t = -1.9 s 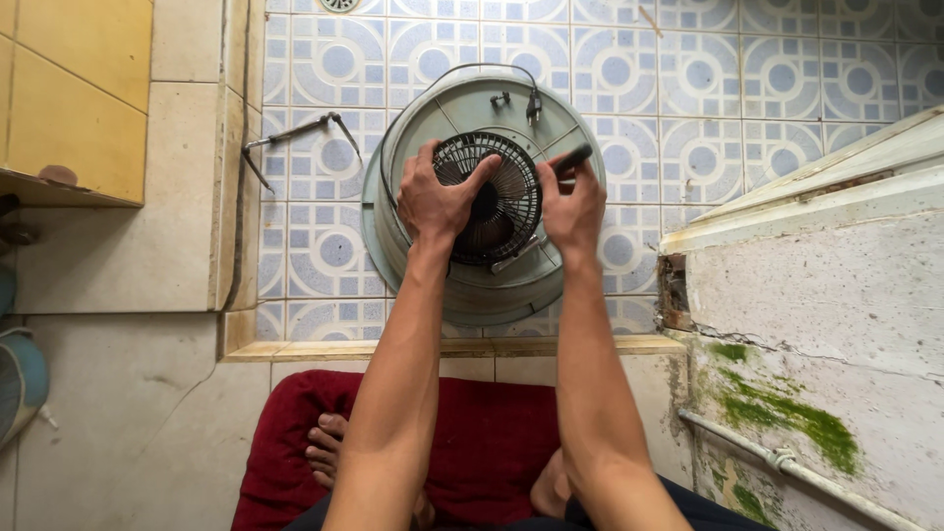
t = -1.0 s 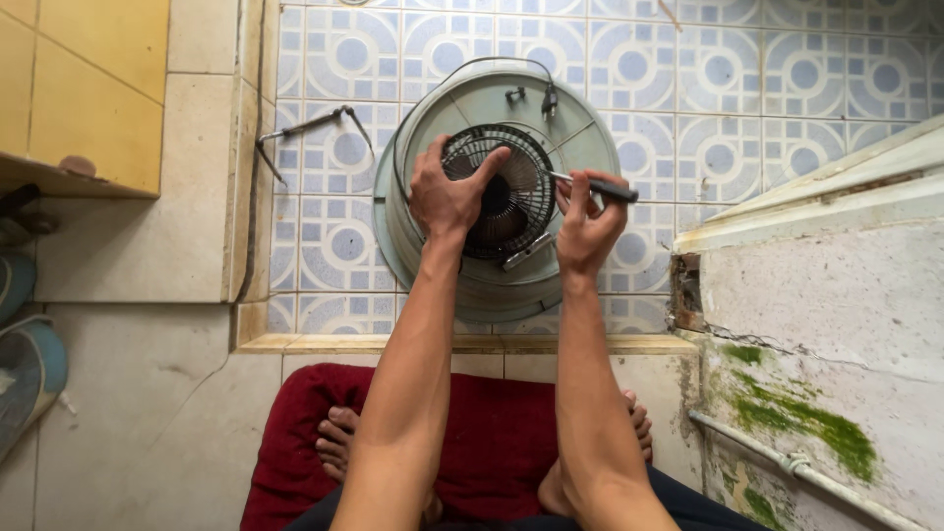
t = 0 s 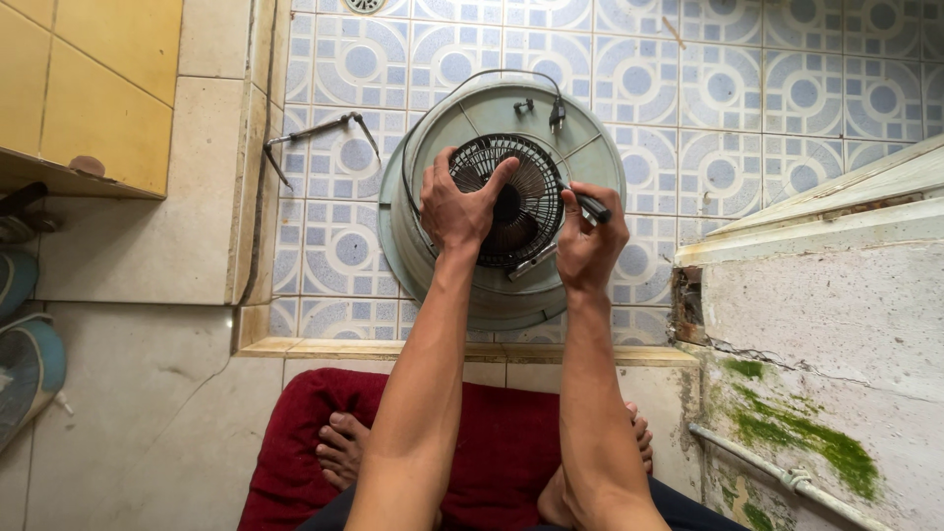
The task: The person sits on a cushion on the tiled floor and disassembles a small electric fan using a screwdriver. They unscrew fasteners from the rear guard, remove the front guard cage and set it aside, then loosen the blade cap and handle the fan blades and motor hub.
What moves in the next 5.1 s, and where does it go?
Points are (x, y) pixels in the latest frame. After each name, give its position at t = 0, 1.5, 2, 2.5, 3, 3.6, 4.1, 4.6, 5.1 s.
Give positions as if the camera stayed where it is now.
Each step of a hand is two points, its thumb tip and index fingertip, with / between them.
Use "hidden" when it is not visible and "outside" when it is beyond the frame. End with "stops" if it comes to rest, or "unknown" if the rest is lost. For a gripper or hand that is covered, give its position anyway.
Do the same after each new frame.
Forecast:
black-handled screwdriver: (588, 204) (604, 144) (594, 168) (601, 180) (614, 193) (623, 190) (618, 217) (600, 211) (575, 198)
left hand: (517, 165)/(454, 152) (515, 168)/(454, 153) (516, 170)/(456, 157) (516, 169)/(455, 156) (516, 171)/(456, 157) (506, 161)/(444, 158) (519, 152)/(459, 115) (546, 149)/(503, 135) (537, 145)/(491, 143)
right hand: (566, 193)/(573, 188) (581, 149)/(585, 148) (569, 166)/(578, 165) (578, 172)/(584, 172) (595, 183)/(599, 185) (613, 175)/(612, 174) (603, 202)/(605, 201) (580, 195)/(586, 191) (558, 181)/(566, 179)

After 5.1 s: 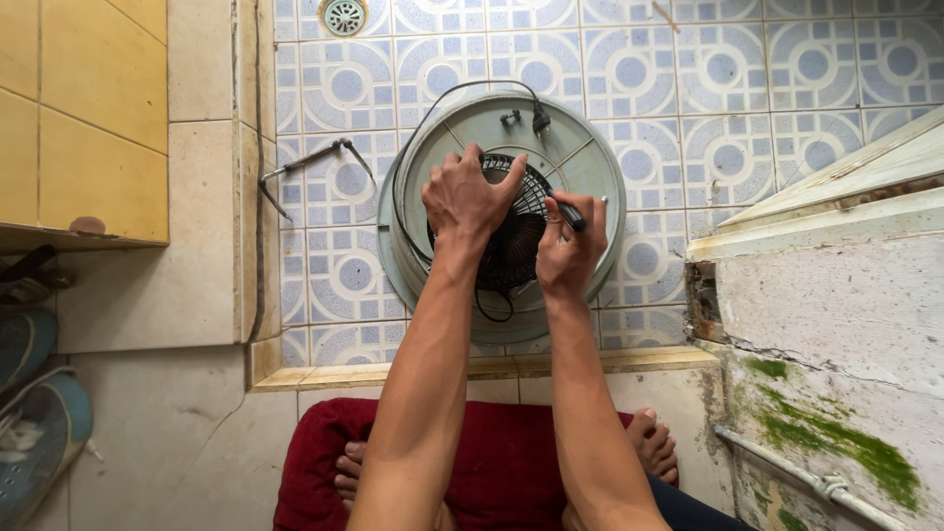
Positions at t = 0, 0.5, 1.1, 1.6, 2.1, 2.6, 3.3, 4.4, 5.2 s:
black-handled screwdriver: (568, 214) (602, 160) (571, 205) (588, 139) (604, 155) (600, 149) (600, 219) (600, 191) (614, 239)
left hand: (524, 161)/(479, 162) (524, 166)/(478, 162) (523, 165)/(478, 163) (522, 167)/(480, 162) (522, 166)/(477, 164) (499, 157)/(451, 163) (497, 170)/(450, 177) (495, 175)/(458, 178) (471, 170)/(442, 154)
right hand: (549, 197)/(557, 195) (576, 162)/(579, 160) (548, 195)/(556, 196) (567, 146)/(573, 144) (589, 150)/(589, 155) (575, 146)/(575, 144) (574, 214)/(581, 207) (577, 184)/(582, 184) (592, 230)/(598, 224)

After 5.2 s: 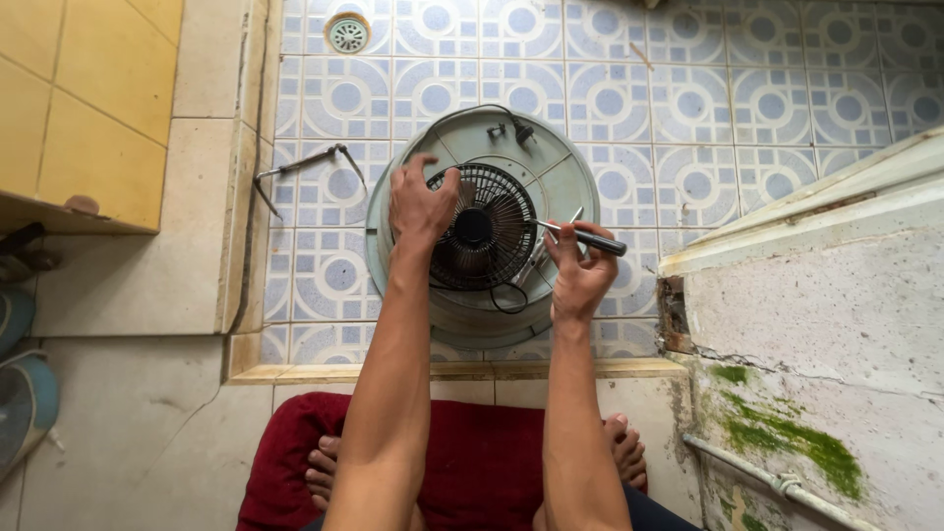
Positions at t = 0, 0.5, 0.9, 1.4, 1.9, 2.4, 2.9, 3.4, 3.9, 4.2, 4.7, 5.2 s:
black-handled screwdriver: (586, 237) (585, 235) (590, 236) (569, 231) (578, 233) (556, 231) (569, 223) (578, 187) (611, 206) (596, 212) (581, 210) (538, 224)
left hand: (457, 172)/(431, 158) (498, 168)/(465, 164) (496, 169)/(464, 167) (496, 168)/(463, 165) (497, 167)/(462, 166) (505, 168)/(466, 167) (497, 171)/(461, 167) (456, 159)/(429, 169) (468, 168)/(443, 152) (504, 184)/(469, 152) (506, 178)/(454, 157) (500, 176)/(446, 159)
right hand: (565, 228)/(571, 225) (559, 223)/(570, 220) (562, 223)/(573, 223) (545, 218)/(553, 221) (548, 224)/(558, 224) (534, 219)/(543, 224) (546, 211)/(553, 215) (555, 176)/(558, 179) (590, 191)/(594, 190) (573, 200)/(575, 201) (554, 199)/(561, 200) (521, 206)/(528, 205)

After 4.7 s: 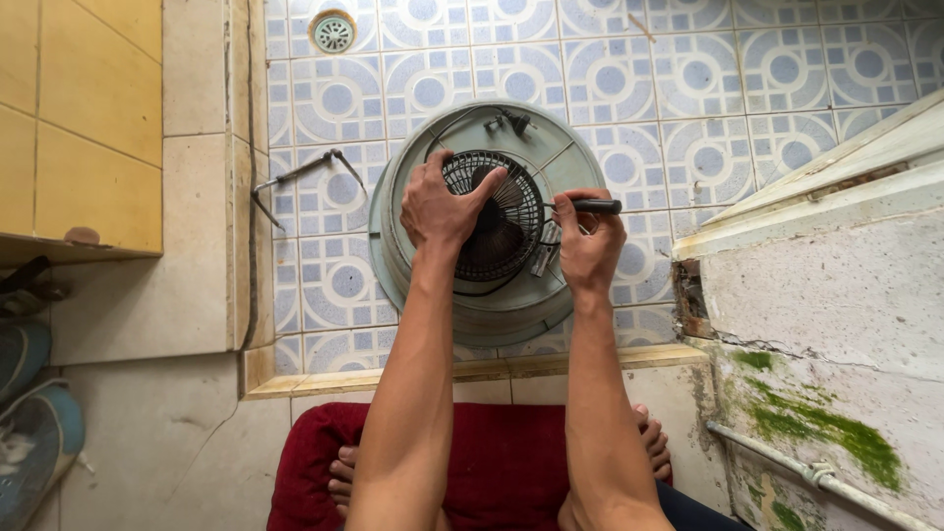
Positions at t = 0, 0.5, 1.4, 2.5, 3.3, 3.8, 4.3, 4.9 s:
black-handled screwdriver: (587, 205) (542, 223) (565, 218) (534, 218) (597, 183) (628, 188) (604, 236) (556, 233)
left hand: (507, 176)/(451, 157) (499, 175)/(443, 160) (502, 180)/(445, 164) (502, 181)/(446, 162) (501, 180)/(447, 164) (467, 170)/(418, 166) (482, 178)/(450, 139) (523, 197)/(469, 154)
right hand: (558, 196)/(565, 196) (523, 205)/(531, 204) (540, 200)/(546, 206) (520, 201)/(528, 201) (574, 177)/(576, 182) (608, 174)/(610, 174) (582, 222)/(584, 221) (536, 222)/(544, 223)

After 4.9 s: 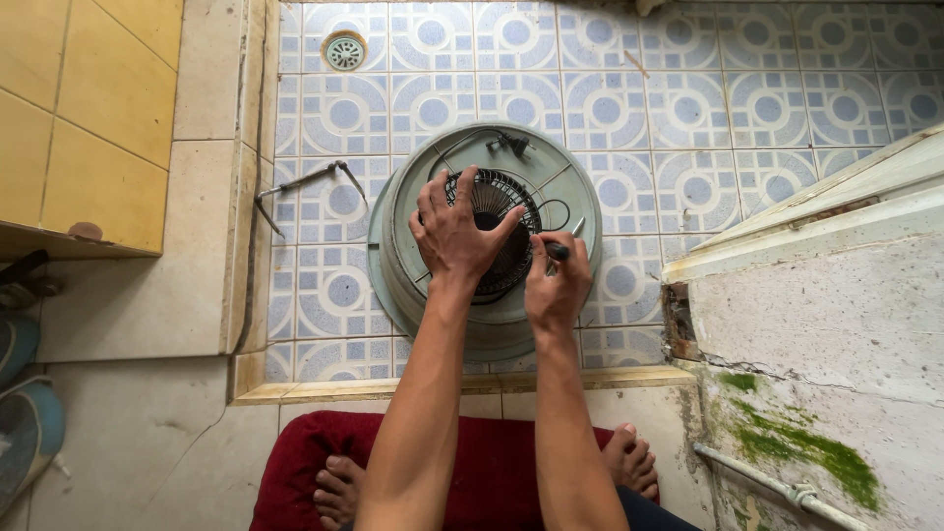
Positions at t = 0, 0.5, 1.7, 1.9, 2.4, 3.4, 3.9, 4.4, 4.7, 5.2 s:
black-handled screwdriver: (553, 248) (583, 239) (567, 212) (555, 219) hidden hidden (580, 220) (547, 207) (547, 210) (573, 208)
left hand: (522, 213)/(472, 170) (521, 209)/(471, 171) (499, 190)/(442, 167) (497, 196)/(443, 166) (445, 211)/(430, 185) (433, 203)/(430, 181) (483, 211)/(438, 180) (485, 227)/(416, 206) (467, 210)/(397, 188) (473, 220)/(416, 197)
right hand: (534, 237)/(541, 238) (560, 227)/(564, 231) (545, 213)/(565, 217) (536, 223)/(555, 219) (474, 246)/(541, 190) (447, 279)/(509, 192) (562, 219)/(568, 209) (547, 220)/(555, 213) (548, 231)/(551, 217) (566, 218)/(574, 214)

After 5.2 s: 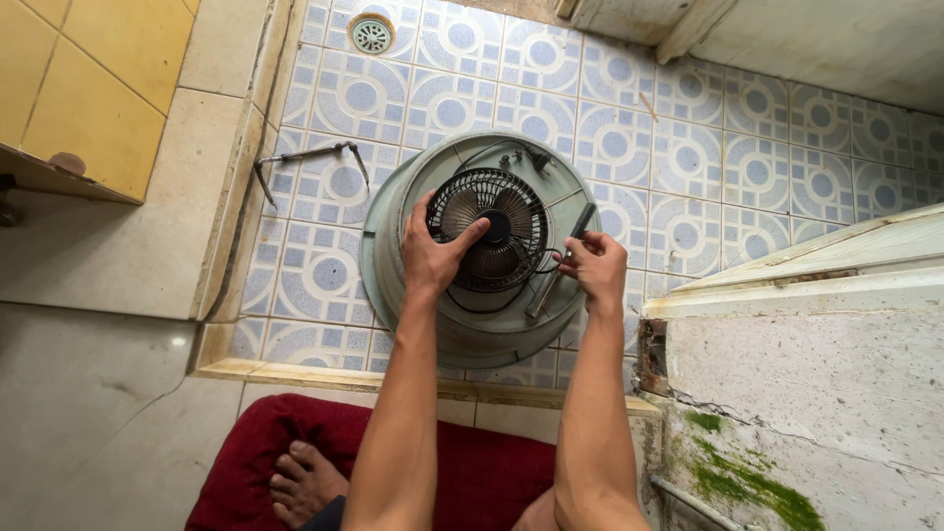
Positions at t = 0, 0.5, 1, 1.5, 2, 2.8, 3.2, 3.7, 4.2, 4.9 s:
black-handled screwdriver: (578, 232) (615, 177) (548, 149) (537, 142) (529, 147) (504, 152) (515, 128) (547, 134) (524, 158) (524, 130)
left hand: (486, 226)/(430, 193) (488, 205)/(450, 175) (496, 202)/(453, 173) (496, 200)/(456, 170) (496, 198)/(459, 168) (492, 201)/(460, 168) (495, 204)/(464, 169) (506, 207)/(464, 165) (507, 210)/(469, 176) (513, 216)/(476, 176)
right hand: (571, 239)/(577, 237) (596, 181)/(619, 165) (529, 157)/(546, 147) (521, 151)/(532, 132) (509, 156)/(522, 140) (491, 160)/(497, 146) (502, 143)/(506, 124) (530, 147)/(541, 129) (507, 168)/(513, 149) (511, 152)/(512, 133)

